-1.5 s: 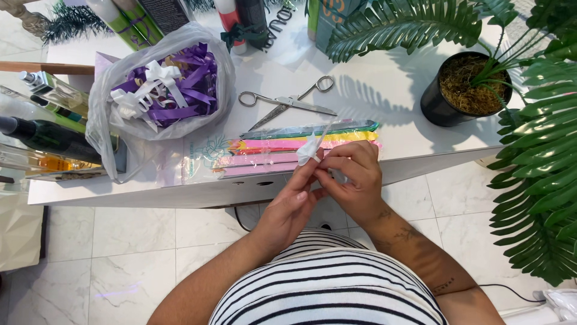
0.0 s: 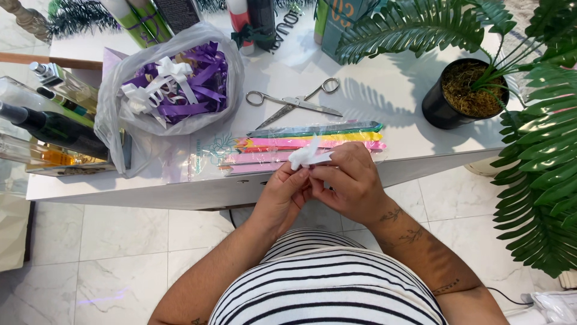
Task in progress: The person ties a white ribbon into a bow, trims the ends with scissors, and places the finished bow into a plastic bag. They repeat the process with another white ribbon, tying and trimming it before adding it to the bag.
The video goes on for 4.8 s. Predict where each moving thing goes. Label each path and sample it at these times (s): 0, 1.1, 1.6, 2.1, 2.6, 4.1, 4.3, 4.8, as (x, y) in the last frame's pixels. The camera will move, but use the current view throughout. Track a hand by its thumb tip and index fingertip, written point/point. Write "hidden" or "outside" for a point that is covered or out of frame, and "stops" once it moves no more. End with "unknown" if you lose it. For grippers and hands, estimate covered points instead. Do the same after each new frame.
white ribbon bow: (304, 158) (294, 186) (294, 191) (298, 193) (299, 198) (282, 183) (279, 186) (265, 187)
left hand: (308, 169)/(311, 163) (293, 179)/(294, 177) (290, 174)/(292, 174) (294, 176)/(295, 172) (288, 175)/(290, 174) (278, 183)/(277, 166) (275, 182)/(285, 172) (262, 187)/(255, 179)
right hand: (316, 171)/(316, 175) (301, 200)/(286, 172) (300, 196)/(289, 183) (307, 199)/(298, 191) (304, 203)/(297, 200) (289, 196)/(282, 197) (285, 199)/(278, 197) (274, 203)/(269, 198)

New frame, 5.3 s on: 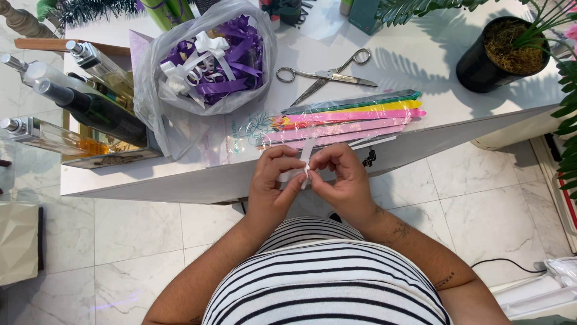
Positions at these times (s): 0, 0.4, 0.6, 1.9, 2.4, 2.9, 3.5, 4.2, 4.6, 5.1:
white ribbon bow: (307, 171) (308, 172) (307, 173) (307, 180) (306, 180) (310, 179) (316, 175) (316, 173) (318, 169) (325, 160)
left hand: (304, 175)/(303, 164) (305, 177)/(302, 172) (311, 183)/(302, 175) (306, 175)/(304, 175) (312, 187)/(308, 178) (317, 186)/(318, 179) (321, 178)/(319, 175) (328, 180)/(324, 176) (326, 173)/(323, 171) (331, 170)/(330, 163)
right hand: (308, 172)/(316, 160) (311, 171)/(323, 170) (310, 175)/(322, 175) (316, 175)/(313, 174) (319, 180)/(314, 181) (325, 180)/(323, 181) (337, 170)/(335, 168) (335, 171)/(334, 171) (344, 166)/(344, 168) (338, 158)/(338, 157)

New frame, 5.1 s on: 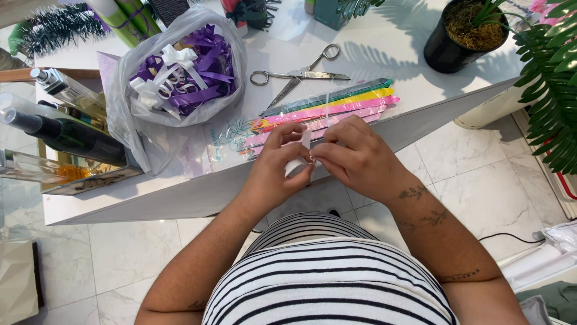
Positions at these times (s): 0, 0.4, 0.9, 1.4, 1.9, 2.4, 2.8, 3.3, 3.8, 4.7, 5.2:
white ribbon bow: (306, 157) (309, 148) (311, 149) (313, 149) (322, 153) (330, 154) (320, 148) (307, 161) (289, 175) (245, 159) (245, 152)
metal scissors: (299, 75) (299, 75) (299, 75) (299, 75) (299, 75) (299, 75) (299, 75) (299, 75) (299, 75) (294, 79) (361, 35)
left hand: (313, 166)/(311, 159) (311, 150)/(308, 149) (306, 141)/(305, 139) (302, 129)/(305, 136) (309, 130)/(309, 138) (314, 136)/(312, 144) (314, 165)/(301, 125) (308, 171)/(307, 153) (284, 178)/(289, 167) (242, 167)/(240, 155) (243, 161)/(237, 154)
right hand: (318, 153)/(317, 152) (322, 137)/(322, 125) (318, 141)/(314, 139) (328, 149)/(322, 147) (338, 151)/(331, 151) (348, 143)/(339, 147) (337, 125)/(333, 132) (314, 135)/(314, 145) (341, 131)/(339, 132) (303, 89)/(303, 78) (355, 37)/(360, 12)

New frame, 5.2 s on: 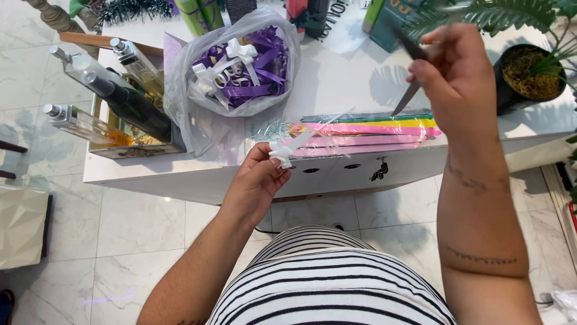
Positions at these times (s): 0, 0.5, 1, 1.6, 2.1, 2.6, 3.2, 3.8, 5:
white ribbon bow: (282, 153) (312, 164) (315, 184) (296, 170) (301, 173) (306, 178) (290, 165) (246, 145) (296, 178)
metal scissors: (424, 65) (348, 157) (349, 169) (390, 176) (351, 178) (329, 191) (344, 199) (432, 209) (330, 180)
left hand: (278, 162)/(274, 153) (313, 173)/(304, 161) (320, 195)/(325, 175) (301, 177)/(302, 170) (305, 178)/(309, 173) (320, 185)/(320, 182) (296, 167)/(297, 164) (251, 151)/(250, 148) (302, 181)/(301, 178)
right hand: (417, 65)/(429, 43) (323, 175)/(329, 161) (321, 187)/(331, 182) (383, 173)/(381, 164) (340, 183)/(340, 181) (318, 184)/(322, 192) (357, 184)/(341, 199) (459, 208)/(429, 206) (309, 177)/(323, 178)

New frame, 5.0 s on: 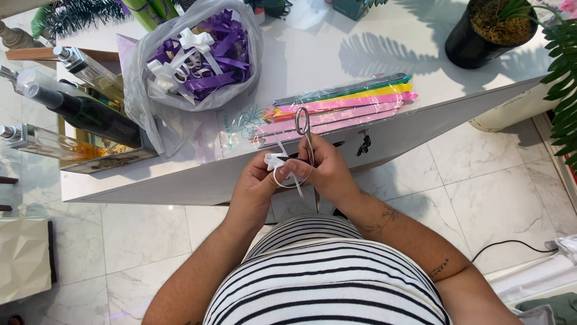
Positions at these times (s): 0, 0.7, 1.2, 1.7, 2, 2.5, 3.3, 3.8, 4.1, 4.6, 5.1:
white ribbon bow: (277, 163) (288, 169) (293, 171) (291, 173) (296, 172) (290, 175) (291, 177) (294, 176) (294, 175) (268, 158) (222, 137)
metal scissors: (312, 161) (313, 163) (308, 182) (315, 183) (316, 179) (316, 177) (325, 175) (319, 175) (313, 186) (330, 189) (414, 186)
left hand: (284, 166)/(283, 163) (296, 174)/(293, 170) (300, 171)/(298, 169) (300, 172)/(299, 168) (311, 181)/(306, 169) (302, 177)/(298, 173) (305, 184)/(300, 181) (305, 184)/(301, 180) (304, 179)/(298, 177) (273, 164)/(266, 161) (233, 143)/(224, 134)
right hand: (290, 161)/(305, 160) (299, 165)/(304, 168) (307, 160)/(297, 178) (309, 168)/(303, 178) (312, 165)/(309, 173) (302, 182)/(306, 178) (300, 188)/(318, 172) (304, 176)/(313, 178) (306, 171)/(304, 185) (340, 168)/(321, 190) (459, 176)/(411, 181)

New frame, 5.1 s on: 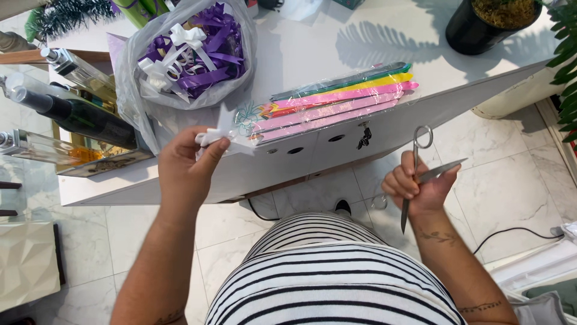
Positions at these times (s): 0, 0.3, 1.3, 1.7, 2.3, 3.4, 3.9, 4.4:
white ribbon bow: (216, 136) (221, 105) (258, 61) (298, 64) (297, 40) (285, 63) (250, 93) (246, 108)
metal scissors: (415, 179) (403, 108) (326, 54) (335, 48) stops
left hand: (228, 141)/(218, 133) (234, 118)/(228, 107) (267, 83)/(250, 74) (301, 72)/(286, 22) (305, 56)/(300, 54) (314, 140)/(315, 116) (249, 152)/(240, 131) (241, 129)/(236, 132)
right hand: (460, 167)/(412, 173) (392, 109)/(391, 101) (315, 59)/(316, 47) (302, 78)/(286, 56) (305, 53)/(300, 27) (293, 75)/(283, 50) (260, 104)/(249, 79) (253, 112)/(240, 93)

